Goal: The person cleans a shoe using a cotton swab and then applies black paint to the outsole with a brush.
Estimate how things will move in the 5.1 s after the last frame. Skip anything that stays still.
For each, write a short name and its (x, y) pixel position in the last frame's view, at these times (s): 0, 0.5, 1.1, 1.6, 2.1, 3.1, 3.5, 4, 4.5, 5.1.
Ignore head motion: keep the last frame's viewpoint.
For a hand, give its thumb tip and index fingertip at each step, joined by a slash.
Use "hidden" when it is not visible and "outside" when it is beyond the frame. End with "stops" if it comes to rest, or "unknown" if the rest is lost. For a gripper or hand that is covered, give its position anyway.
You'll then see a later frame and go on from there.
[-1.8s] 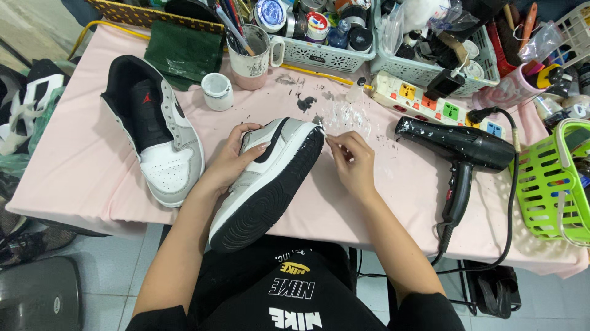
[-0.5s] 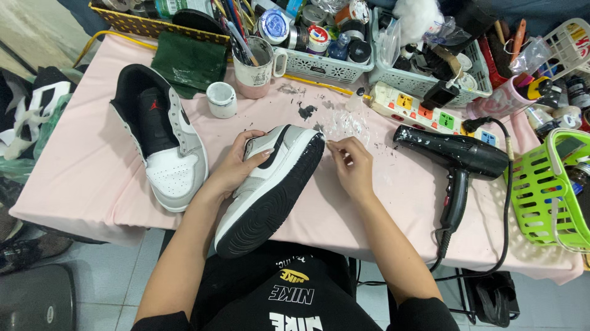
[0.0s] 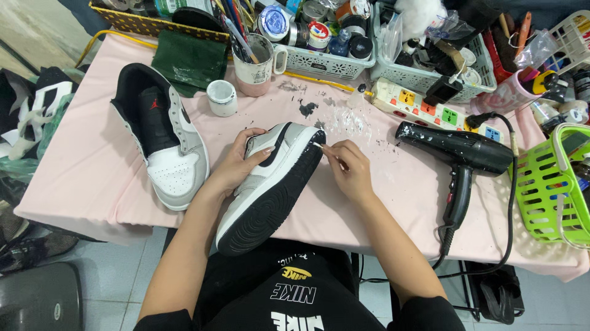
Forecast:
cotton swab: (322, 147) (320, 145) (322, 147) (316, 151) (314, 151) (314, 152) (311, 155) (317, 146) (317, 142) (328, 139)
right hand: (327, 152)/(325, 148) (326, 151)/(323, 147) (328, 151)/(328, 149) (321, 156)/(321, 155) (321, 156)/(322, 156) (317, 156)/(321, 158) (316, 160)/(317, 159) (321, 152)/(324, 152) (320, 148)/(321, 147) (326, 146)/(327, 146)

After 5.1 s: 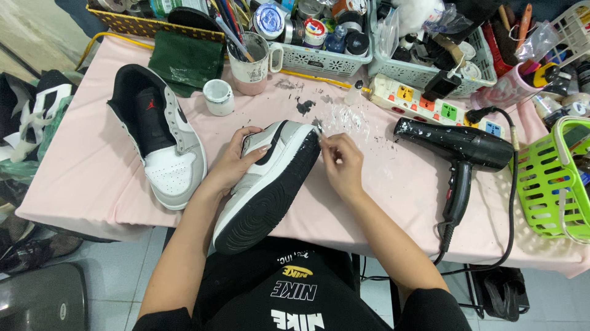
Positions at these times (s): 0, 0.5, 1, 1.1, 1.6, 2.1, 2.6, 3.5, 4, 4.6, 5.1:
grey and white sneaker with black swoosh and sole: (267, 185) (267, 185) (270, 183) (270, 176) (262, 161) (257, 163) (257, 162) (258, 163) (259, 158) (251, 155) (251, 155)
cotton swab: (324, 137) (322, 141) (379, 141) (377, 137) (369, 92) hidden hidden (367, 111) stops
small clear bottle: (354, 93) (354, 93) (354, 93) (354, 93) (354, 93) (361, 91) (423, 41) (342, 25) hidden hidden (337, 36)
black paint jar: (269, 26) (269, 26) (269, 26) (269, 26) (269, 26) (269, 26) (269, 26) (269, 26) (264, 18) (343, 102) (358, 161)
blue jar lid with black inside: (269, 17) (269, 17) (269, 17) (269, 17) (269, 17) (269, 17) (269, 17) (269, 17) (270, 12) (361, 91) (371, 159)
left hand: (266, 151)/(262, 133) (266, 150)/(262, 133) (267, 150)/(260, 123) (267, 146)/(257, 118) (259, 125)/(243, 101) (251, 123)/(237, 103) (250, 120)/(236, 102) (249, 120)/(235, 101) (245, 117)/(227, 97) (309, 155)/(281, 106) (369, 178)/(353, 143)
right hand: (323, 144)/(324, 144) (321, 148)/(322, 147) (384, 131)/(383, 131) (380, 129)/(379, 128) (366, 93)/(372, 90) (357, 92)/(368, 86) (416, 38)/(429, 39) (334, 28)/(344, 7) (262, 26)/outside (352, 96)/(366, 78) (357, 161)/(372, 146)

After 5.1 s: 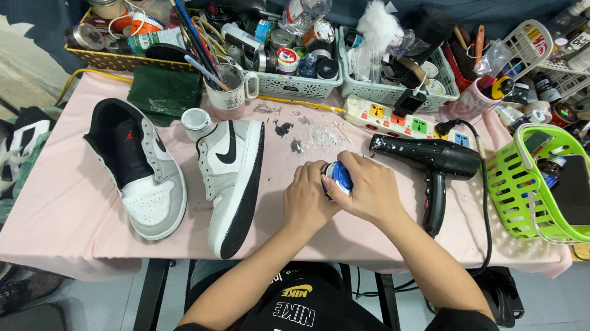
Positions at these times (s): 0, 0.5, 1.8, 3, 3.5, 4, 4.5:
black paint jar: (332, 180) (333, 184) (344, 200) (323, 151) (316, 125) (310, 122) (301, 117)
blue jar lid with black inside: (341, 177) (340, 175) (349, 186) (367, 150) (345, 158) (342, 153) (342, 153)
light blue-handled paintbrush: (205, 72) (205, 72) (205, 72) (205, 72) (205, 72) (205, 72) (209, 47)
left hand: (343, 195)/(324, 163) (348, 199)/(324, 178) (358, 219)/(330, 197) (333, 165)/(313, 138) (331, 138)/(308, 115) (333, 143)/(295, 87) (183, 107)/(163, 98)
right hand: (327, 180)/(341, 165) (332, 174)/(343, 170) (343, 192)/(345, 180) (366, 167)/(390, 123) (344, 173)/(362, 138) (337, 150)/(356, 121) (217, 88)/(219, 70)

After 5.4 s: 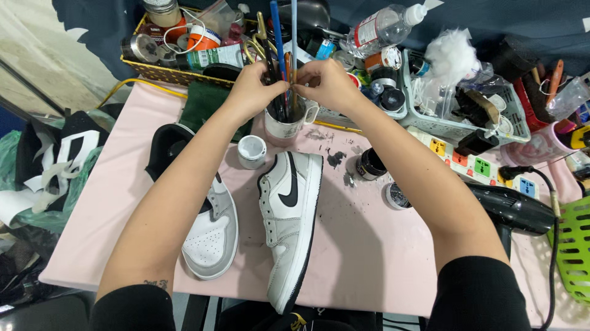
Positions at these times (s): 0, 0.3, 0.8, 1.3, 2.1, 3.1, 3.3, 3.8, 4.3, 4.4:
dark green cloth: (205, 106) (205, 106) (205, 106) (205, 106) (205, 106) (179, 76) (243, 119) (316, 211) (318, 214) (320, 216)
thin clear-handled paintbrush: hidden hidden hidden hidden (298, 86) (414, 104) (441, 134) (424, 281) (449, 251) (435, 260)
long black paintbrush: (265, 51) (262, 53) (251, 69) (251, 67) (299, 65) stops
light blue-handled paintbrush: (294, 41) (324, 49) (268, 30) (268, 30) hidden hidden hidden hidden hidden hidden
bunch of paintbrushes: (279, 63) (278, 62) (273, 66) (261, 64) (265, 72) stops
left hand: (286, 84)/(284, 77) (286, 85)/(281, 74) (281, 87)/(280, 80) (285, 92)/(257, 63) (263, 103)/(247, 65) (163, 66)/(157, 54) (210, 125)/(208, 101) (271, 212)/(278, 180) (277, 216)/(281, 189) (277, 216)/(282, 189)
right hand: (295, 88)/(298, 82) (315, 73)/(317, 73) (295, 92)/(291, 74) (287, 89)/(283, 79) (293, 88)/(304, 83) (398, 88)/(401, 89) (458, 131)/(456, 134) (415, 268)/(416, 277) (453, 243)/(461, 241) (435, 260)/(447, 260)

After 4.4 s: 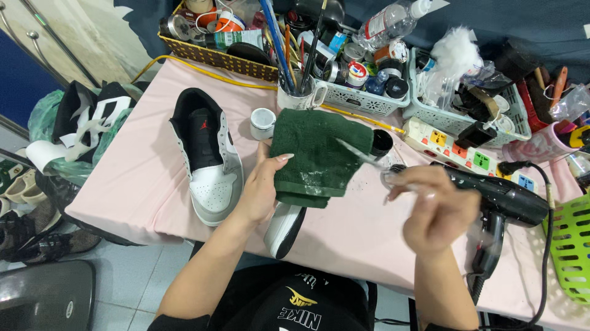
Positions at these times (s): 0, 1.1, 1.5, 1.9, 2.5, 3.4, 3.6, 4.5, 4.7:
grey and white sneaker with black swoosh and sole: (285, 228) (285, 228) (285, 228) (285, 228) (285, 228) (285, 228) (285, 228) (307, 174) (299, 178)
dark green cloth: (318, 156) (323, 164) (206, 75) (227, 62) (229, 86) (241, 79) stops
thin clear-handled paintbrush: (415, 187) (367, 211) (462, 195) (450, 187) (446, 182) (451, 190) (458, 190) (472, 193) (446, 190)
small white paint jar: (263, 123) (263, 123) (263, 123) (263, 123) (263, 123) (269, 100) (349, 96) (341, 119) (341, 119)
left hand: (281, 158)/(287, 137) (285, 170)/(292, 153) (184, 96)/(169, 82) (209, 54)/(208, 54) (202, 79)/(189, 59) (273, 118)/(264, 87) (344, 117)/(342, 81) (295, 139)/(280, 123) (294, 142)/(279, 133)
right hand: (415, 187)/(425, 186) (370, 213)/(375, 216) (485, 201)/(480, 202) (470, 193)/(463, 195) (468, 186)/(460, 189) (470, 194)/(464, 192) (478, 198)/(472, 194) (464, 185)/(466, 189) (432, 183)/(434, 185)

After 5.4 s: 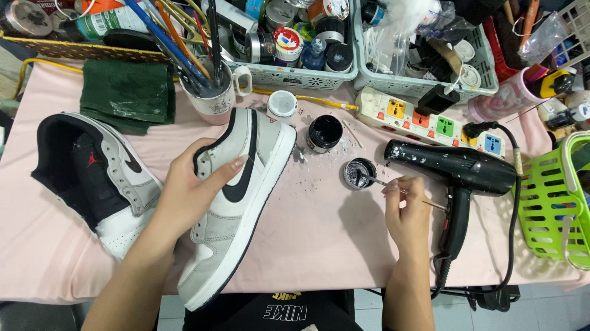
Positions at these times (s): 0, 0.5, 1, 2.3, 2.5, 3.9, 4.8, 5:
grey and white sneaker with black swoosh and sole: (236, 204) (249, 211) (252, 213) (249, 225) (241, 237) stops
blue jar lid with black inside: (359, 173) (359, 173) (359, 173) (359, 173) (327, 176) (282, 172) (287, 175) (287, 174)
thin clear-handled paintbrush: (404, 192) (376, 146) (414, 153) (391, 181) (364, 162) hidden hidden hidden
long black paintbrush: (214, 39) (214, 39) (214, 39) (214, 39) (214, 39) (228, 12) (372, 112) (415, 71)
left hand: (238, 165)/(234, 150) (254, 166)/(251, 158) (246, 166)/(248, 155) (233, 182)/(208, 155) (284, 197)/(269, 152) (269, 166)/(270, 157) (275, 173)/(276, 164) (277, 177)/(278, 168)
right hand: (395, 183)/(399, 187) (362, 139)/(368, 141) (412, 144)/(415, 148) (381, 175)/(386, 176) (349, 170)/(352, 164) (224, 41)/(230, 27) (349, 115)/(361, 114) (386, 60)/(399, 65)

